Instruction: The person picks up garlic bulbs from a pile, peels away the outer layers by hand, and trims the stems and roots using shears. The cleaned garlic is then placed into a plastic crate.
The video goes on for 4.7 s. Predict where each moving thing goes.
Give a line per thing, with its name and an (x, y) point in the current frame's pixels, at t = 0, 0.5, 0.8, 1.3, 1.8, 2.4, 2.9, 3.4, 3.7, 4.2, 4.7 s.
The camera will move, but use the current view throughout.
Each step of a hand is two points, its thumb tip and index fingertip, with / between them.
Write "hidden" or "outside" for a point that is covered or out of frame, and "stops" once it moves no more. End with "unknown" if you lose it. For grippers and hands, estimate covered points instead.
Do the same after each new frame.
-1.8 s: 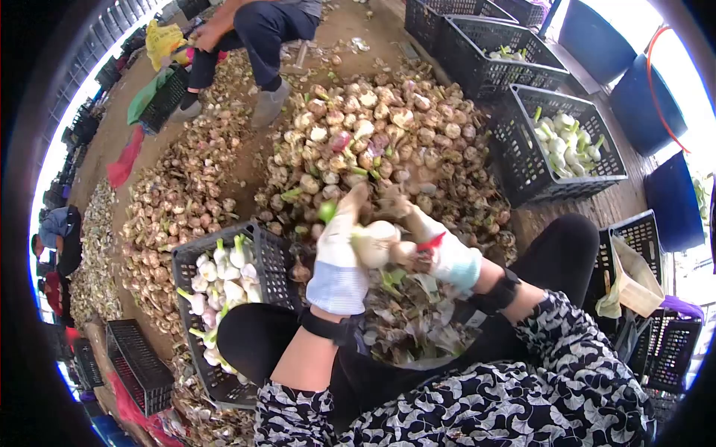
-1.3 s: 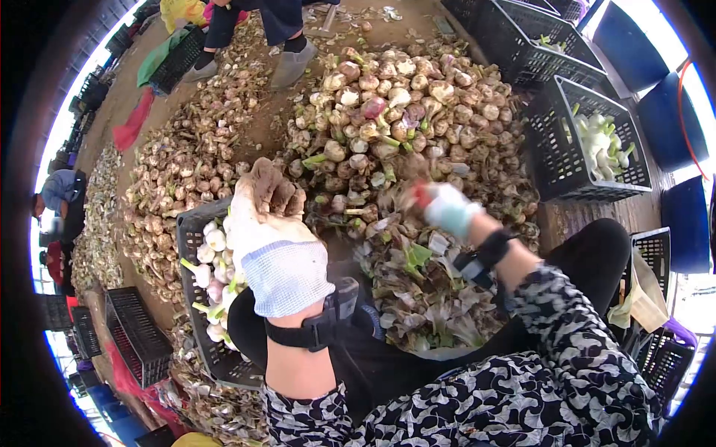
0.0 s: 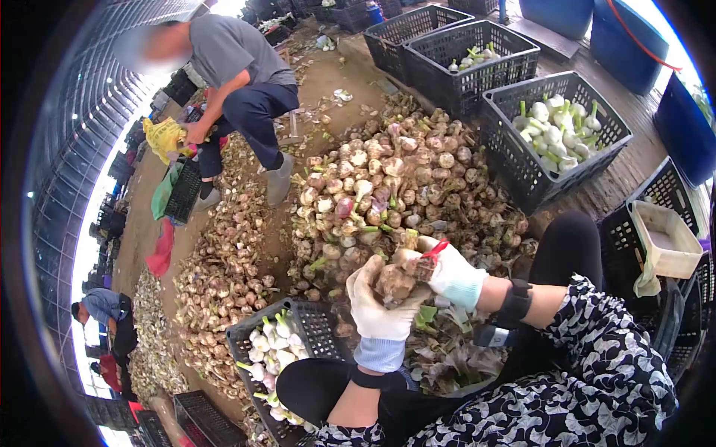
garlic bulb with green stem: (394, 283) (393, 288) (387, 279) (387, 281) (397, 287) (378, 278) (401, 287) (407, 286) (405, 287) (408, 285) (365, 303)
left hand: (424, 285)/(376, 261) (423, 292)/(375, 266) (381, 279)/(371, 257) (374, 274)/(377, 254) (381, 277)/(397, 263) (360, 277)/(370, 251) (419, 304)/(387, 256) (422, 302)/(399, 261) (419, 303)/(389, 263) (419, 300)/(386, 254) (346, 281)/(352, 263)
right hand: (399, 262)/(395, 254) (406, 271)/(402, 267) (407, 280)/(399, 268) (403, 280)/(400, 262) (407, 277)/(410, 254) (408, 273)/(400, 272) (427, 261)/(425, 234) (420, 271)/(422, 263) (428, 268)/(430, 268) (424, 271)/(423, 258) (445, 290)/(438, 285)

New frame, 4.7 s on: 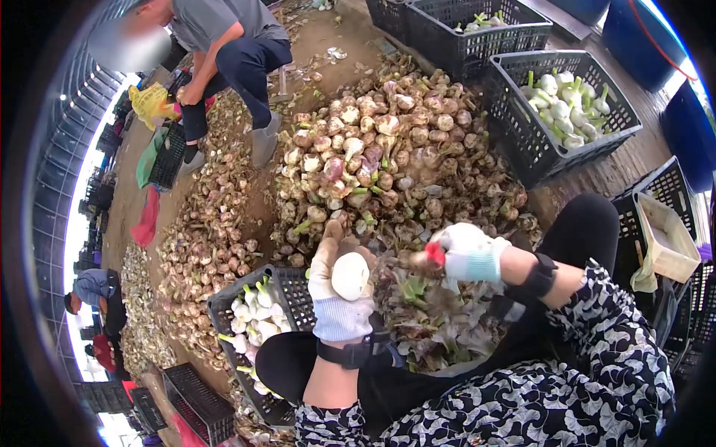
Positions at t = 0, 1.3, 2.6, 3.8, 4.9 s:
left hand: (330, 250)/(337, 229) (366, 242)/(359, 224) (439, 244)/(392, 209) (415, 239)/(428, 216) (435, 254)/(403, 217)
right hand: (440, 263)/(433, 257) (466, 201)/(464, 198) (421, 210)/(424, 220) (462, 187)/(447, 202) (439, 239)/(438, 218)

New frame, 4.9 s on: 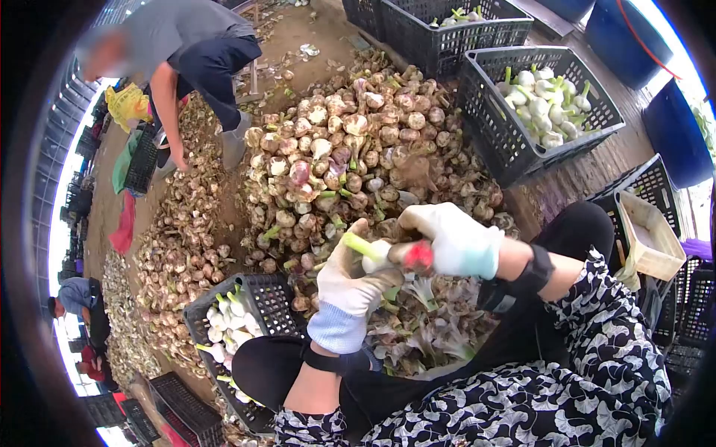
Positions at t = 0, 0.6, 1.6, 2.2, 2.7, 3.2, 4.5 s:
garlic bulb with green stem: (377, 257) (359, 268) (318, 281) (256, 288) hidden hidden hidden
garlic bulb with long pale stem: hidden hidden hidden hidden hidden (361, 285) (363, 265)
left hand: (399, 268)/(366, 228) (335, 242)/(349, 231) (285, 245)/(301, 253) (206, 276)/(225, 276) (330, 274)/(324, 268) (334, 284)/(367, 248) (401, 278)/(340, 230)
right hand: (403, 251)/(403, 228) (378, 274)/(379, 254) (420, 253)/(412, 242) (431, 203)/(435, 200) (445, 244)/(441, 236) (391, 258)/(376, 230) (389, 243)/(388, 246)

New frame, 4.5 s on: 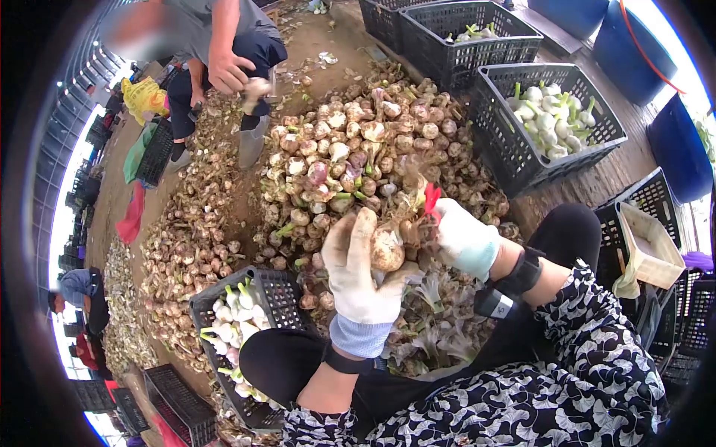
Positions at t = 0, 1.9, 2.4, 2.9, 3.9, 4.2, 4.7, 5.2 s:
garlic bulb with long pale stem: (385, 249) (374, 254) (392, 259) (398, 260) (339, 275) (310, 284) (245, 410) (324, 358)
left hand: (418, 264)/(367, 214) (380, 269)/(366, 223) (403, 276)/(386, 224) (414, 275)/(392, 228) (321, 248)/(330, 226) (278, 283)/(278, 255) (226, 396)/(222, 385) (272, 321)/(288, 303)
right hand: (409, 230)/(408, 235) (450, 209)/(442, 204) (417, 230)/(427, 232) (430, 230)/(432, 220) (417, 255)/(410, 232) (393, 286)/(393, 268) (642, 193)/(624, 174) (536, 255)/(535, 256)

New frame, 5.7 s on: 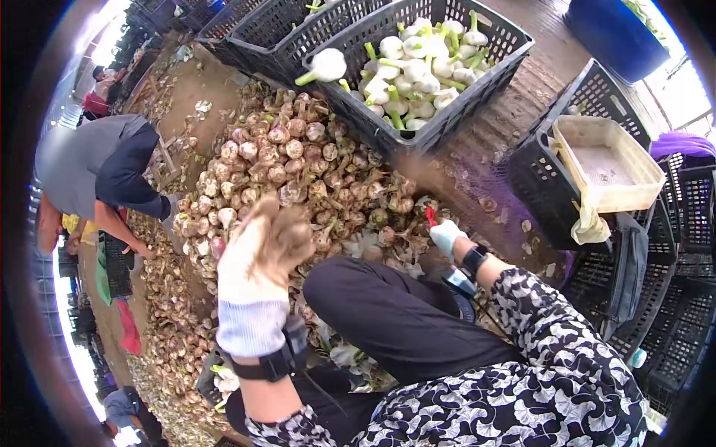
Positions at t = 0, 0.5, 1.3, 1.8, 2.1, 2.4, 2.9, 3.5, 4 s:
garlic bulb with long pale stem: (328, 65) (330, 88) hidden hidden hidden hidden hidden hidden hidden
large garlic bulb with green stem: hidden hidden (302, 422) (277, 416) (284, 416) (287, 413) (289, 406) (288, 392) (276, 398)
left hand: (245, 229)/(265, 204) (235, 339)/(239, 320) (263, 419)/(288, 380) (301, 412)/(252, 405) (315, 404)/(252, 413) (314, 397)/(252, 410) (325, 390)/(257, 404) (287, 403)/(259, 372) (256, 404)/(261, 372)
right hand: (433, 230)/(435, 229) (429, 228)/(441, 224) (308, 418)/(280, 409) (272, 405)/(270, 385) (262, 402)/(267, 387) (267, 396)/(267, 382) (276, 392)/(271, 372) (288, 369)/(276, 359) (293, 382)/(286, 376)

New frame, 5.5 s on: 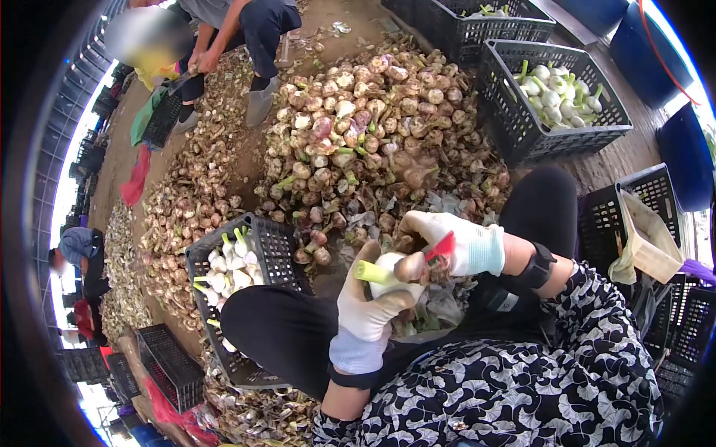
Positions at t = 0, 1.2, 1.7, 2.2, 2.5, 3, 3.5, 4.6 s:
large garlic bulb with green stem: (394, 277) (384, 276) (378, 262) (394, 268) (386, 266) (381, 273) (378, 275) (379, 264)
left hand: (411, 295)/(370, 244) (394, 293)/(367, 241) (364, 277)/(350, 252) (375, 279)/(367, 253) (375, 278)/(366, 256) (358, 284)/(348, 269) (366, 283)/(368, 273) (365, 268)/(368, 259)
right hand: (411, 257)/(417, 240) (400, 261)/(409, 251) (431, 213)/(423, 215) (406, 250)/(423, 237) (415, 244)/(424, 239) (423, 238)/(431, 230) (407, 232)/(404, 238) (384, 251)/(377, 231)

